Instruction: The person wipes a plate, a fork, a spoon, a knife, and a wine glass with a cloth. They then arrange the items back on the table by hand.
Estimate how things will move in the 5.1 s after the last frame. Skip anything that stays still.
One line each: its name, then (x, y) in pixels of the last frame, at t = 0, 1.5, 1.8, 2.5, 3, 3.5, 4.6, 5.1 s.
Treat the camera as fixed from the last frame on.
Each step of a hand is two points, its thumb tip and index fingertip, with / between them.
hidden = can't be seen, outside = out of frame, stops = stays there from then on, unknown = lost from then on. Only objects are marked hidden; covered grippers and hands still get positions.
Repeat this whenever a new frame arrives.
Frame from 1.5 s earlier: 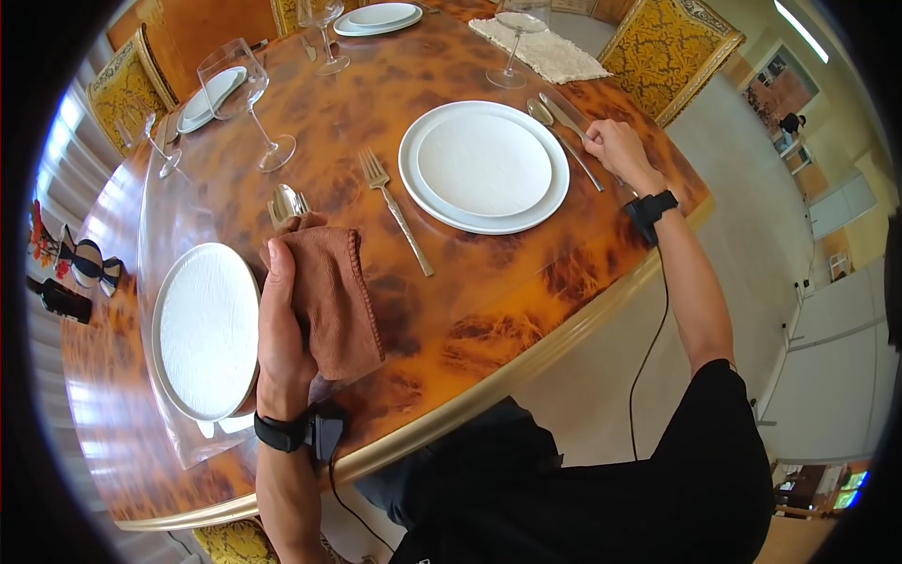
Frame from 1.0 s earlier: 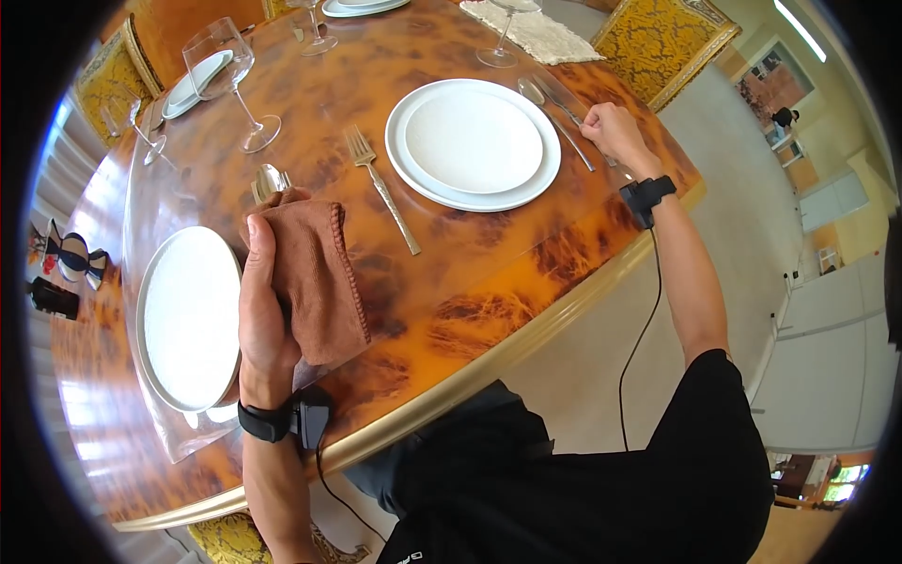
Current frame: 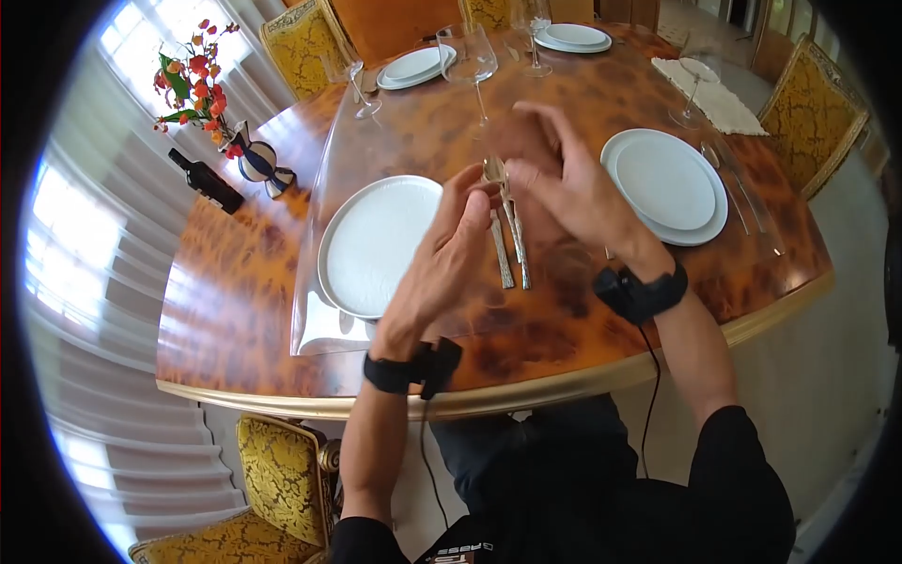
brown cloth: (527, 158) (534, 135) (513, 138) (557, 155) (541, 175) (538, 178) (372, 288) (471, 194)
large white plate: (378, 245) (378, 245) (378, 245) (378, 245) (393, 244) (424, 238) (435, 256) (321, 299)
metal fork: (513, 223) (495, 209) (489, 210) (517, 193) (563, 273) stops
left hand: (478, 191)/(490, 176) (489, 244)/(496, 240) (476, 244)/(485, 245) (525, 238)/(513, 222) (326, 260)/(313, 259) (354, 259)/(349, 251) (326, 279)/(339, 252) (254, 325)/(264, 314)
right hand: (512, 167)/(519, 113) (531, 155)/(519, 109) (529, 158)/(517, 112) (550, 157)/(553, 121) (541, 179)/(538, 136) (537, 181)/(537, 139) (388, 296)/(354, 269) (476, 204)/(466, 160)

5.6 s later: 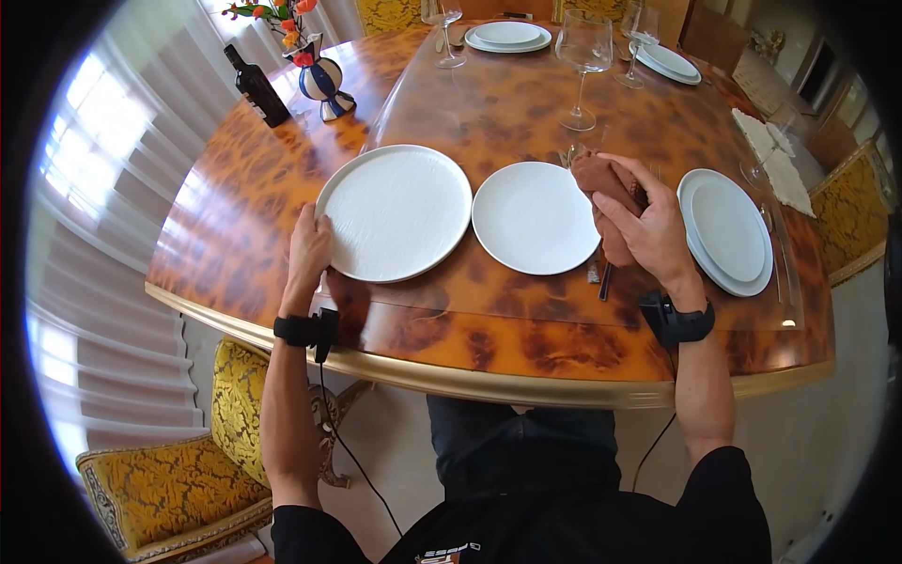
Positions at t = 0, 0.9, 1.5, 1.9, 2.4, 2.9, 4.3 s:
brown cloth: (600, 186) (624, 180) (632, 181) (599, 189) (548, 182) (495, 265) (616, 194)
small white plate: (536, 217) (536, 217) (592, 226) (591, 213) (557, 260) (504, 248) (437, 217)
left hand: (321, 215)/(322, 209) (513, 178)/(500, 166) (559, 169)/(546, 168) (532, 142)/(541, 153) (488, 178)/(511, 164) (423, 192)/(458, 169) (355, 217)/(338, 196)
right hand: (601, 198)/(604, 161) (622, 188)/(629, 154) (631, 186)/(642, 155) (595, 204)/(603, 167) (563, 208)/(554, 160) (517, 290)/(495, 252) (615, 205)/(620, 167)

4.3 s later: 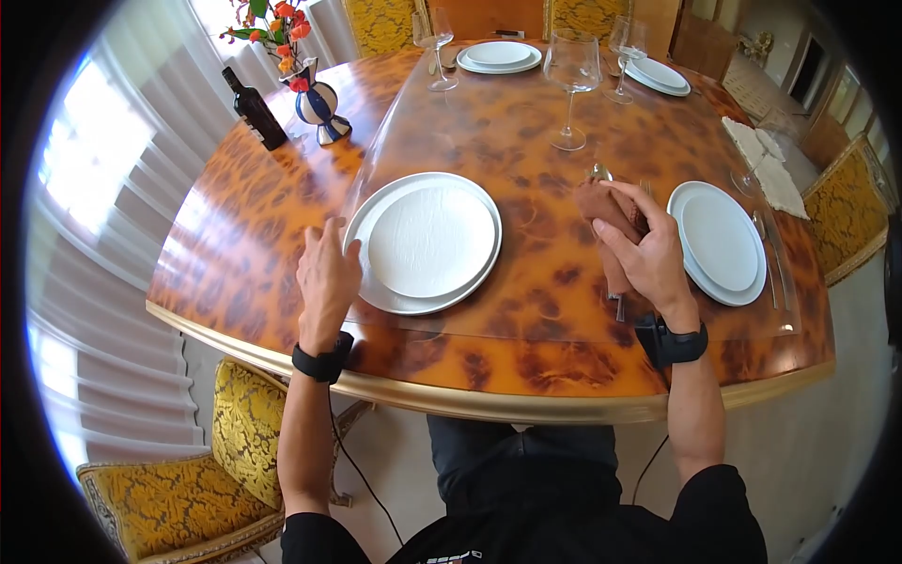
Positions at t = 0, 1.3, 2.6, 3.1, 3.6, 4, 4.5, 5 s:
brown cloth: (603, 214) (605, 214) (601, 217) (602, 217) (642, 200) (718, 197) (706, 197) (700, 192)
large white plate: (421, 245) (501, 247) (502, 246) (500, 246) stops
small white plate: (431, 241) (505, 242) (496, 245) (495, 244) stops
metal fork: (620, 306) (620, 306) (620, 306) (620, 306) (620, 306) (620, 306) (614, 219) (611, 191)
left hand: (352, 243)/(335, 222) (439, 245)/(428, 246) (436, 245)/(424, 257) (437, 244)/(424, 255) (440, 229)/(430, 213) (637, 289)/(642, 271) (608, 262)/(619, 241) (626, 225)/(625, 200)
right hand: (602, 225)/(607, 188) (602, 221)/(610, 187) (598, 225)/(602, 189) (599, 225)/(605, 188) (634, 214)/(647, 174) (714, 189)/(726, 171) (700, 193)/(721, 167) (692, 194)/(712, 166)

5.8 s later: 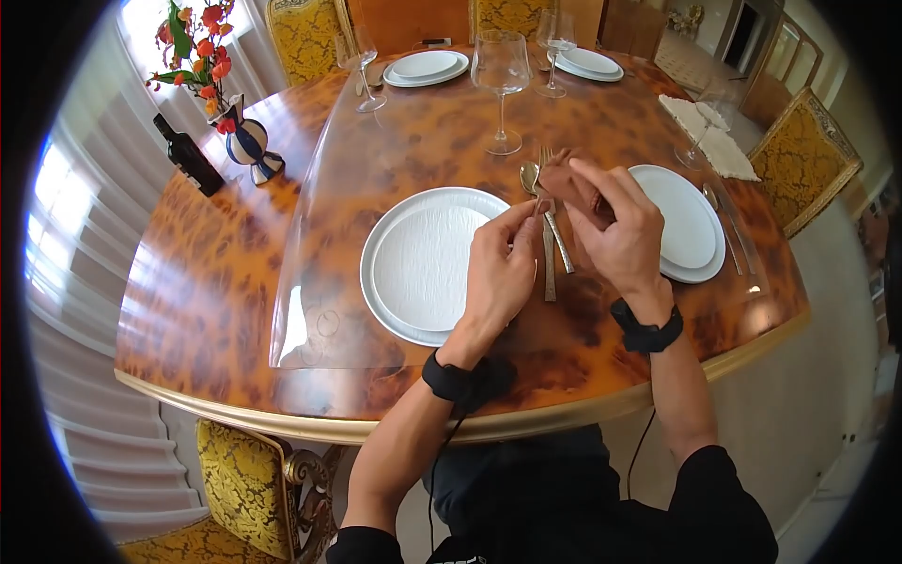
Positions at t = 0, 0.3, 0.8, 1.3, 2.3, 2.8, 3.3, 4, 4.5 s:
brown cloth: (567, 183) (583, 172) (590, 214) (610, 179) (654, 167) (621, 192) (615, 198) (649, 184) (659, 184)
metal fork: (544, 200) (555, 214) (566, 202) (570, 230) (373, 271) (312, 286) (335, 256) (368, 258) (368, 258)
left hand: (535, 220)/(546, 210) (550, 236)/(563, 221) (555, 228)/(569, 217) (567, 247)/(574, 238) (378, 212)/(390, 204) (323, 277)/(316, 279) (334, 276)/(323, 266) (574, 222)/(561, 201) (555, 225)/(556, 203)
right hand: (570, 213)/(573, 169) (595, 203)/(591, 157) (590, 243)/(594, 189) (615, 211)/(610, 176) (646, 167)/(657, 149) (617, 188)/(622, 162) (611, 193)/(617, 165) (648, 181)/(656, 156) (660, 179)/(667, 156)

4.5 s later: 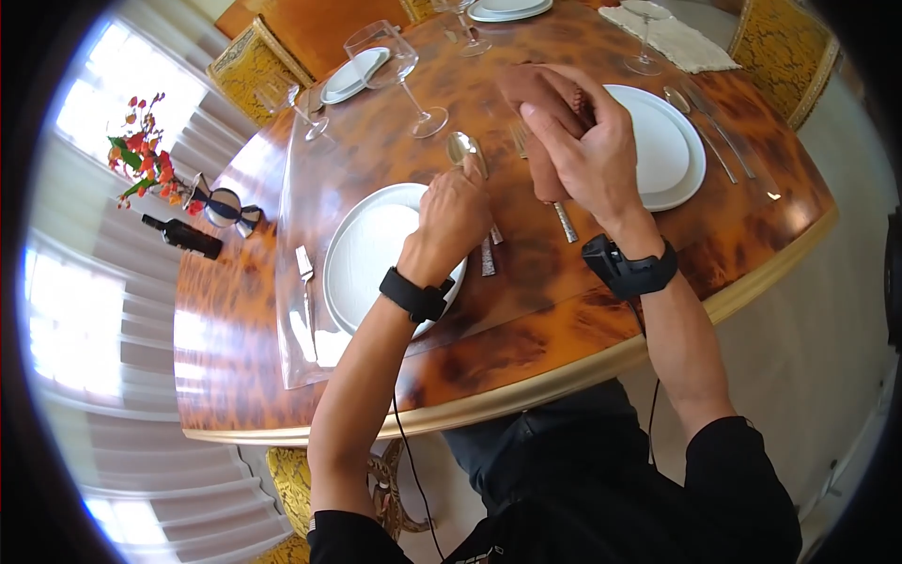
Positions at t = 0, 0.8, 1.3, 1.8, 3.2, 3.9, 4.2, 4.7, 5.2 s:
brown cloth: (538, 113) (523, 126) (513, 136) (513, 136) (528, 119) (443, 146) (526, 153) (535, 116) (537, 139)
small white plate: (375, 262) (375, 262) (354, 273) (362, 269) (353, 273) stops
metal spoon: (475, 168) (475, 168) (475, 168) (475, 168) (449, 164) (437, 197) (451, 176) (433, 192) (433, 207)
left hand: (476, 194)/(471, 171) (428, 229)/(429, 209) (317, 289)/(306, 274) (317, 290)/(304, 266) (439, 196)/(443, 190) (427, 221)/(445, 220) (441, 222)/(459, 231) (455, 217)/(457, 220) (451, 247)/(445, 241)
right hand: (531, 108)/(540, 76) (509, 118)/(514, 85) (500, 128)/(506, 95) (501, 129)/(503, 95) (518, 113)/(522, 78) (466, 153)/(439, 129) (504, 106)/(494, 118) (538, 82)/(525, 75) (529, 102)/(521, 84)

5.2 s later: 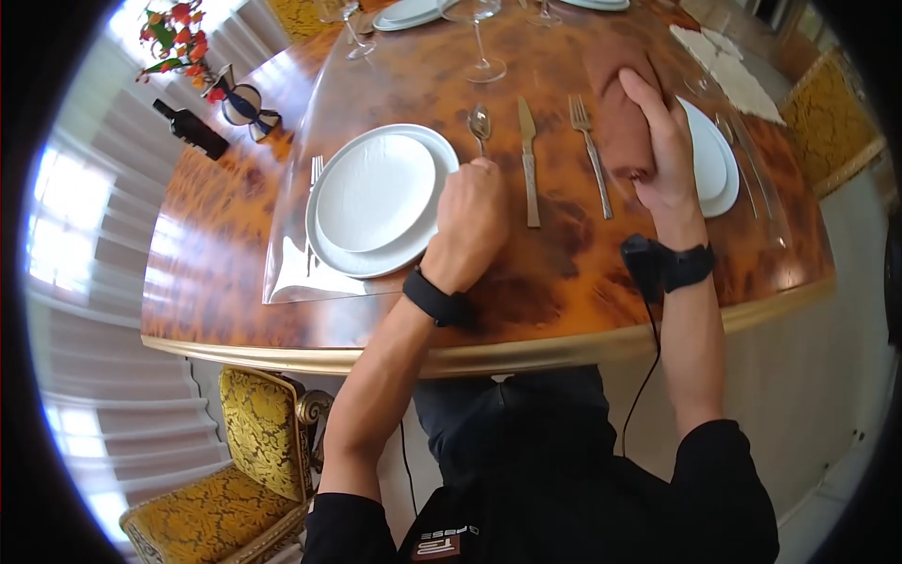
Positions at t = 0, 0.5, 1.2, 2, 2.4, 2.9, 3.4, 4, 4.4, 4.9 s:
brown cloth: (622, 110) (625, 124) (620, 109) (572, 79) (622, 56) (580, 30) (612, 78) (619, 107) (615, 110) (614, 112)
metal table knife: (528, 161) (528, 161) (541, 148) (559, 115) (557, 115) (538, 119) (524, 141) (516, 143) (516, 143) (519, 166)
left hand: (493, 188)/(488, 181) (489, 189)/(486, 192) (539, 170)/(525, 167) (554, 134)/(562, 138) (528, 139)/(548, 167) (517, 149)/(524, 165) (526, 160)/(532, 175) (515, 184)/(509, 164) (527, 177)/(520, 177) (545, 237)/(536, 206)
right hand: (631, 75)/(618, 59) (629, 74)/(613, 58) (624, 77)/(610, 60) (571, 97)/(570, 65) (614, 66)/(615, 31) (586, 47)/(582, 21) (601, 71)/(612, 45) (615, 101)/(623, 75) (611, 103)/(619, 78) (608, 106)/(614, 79)

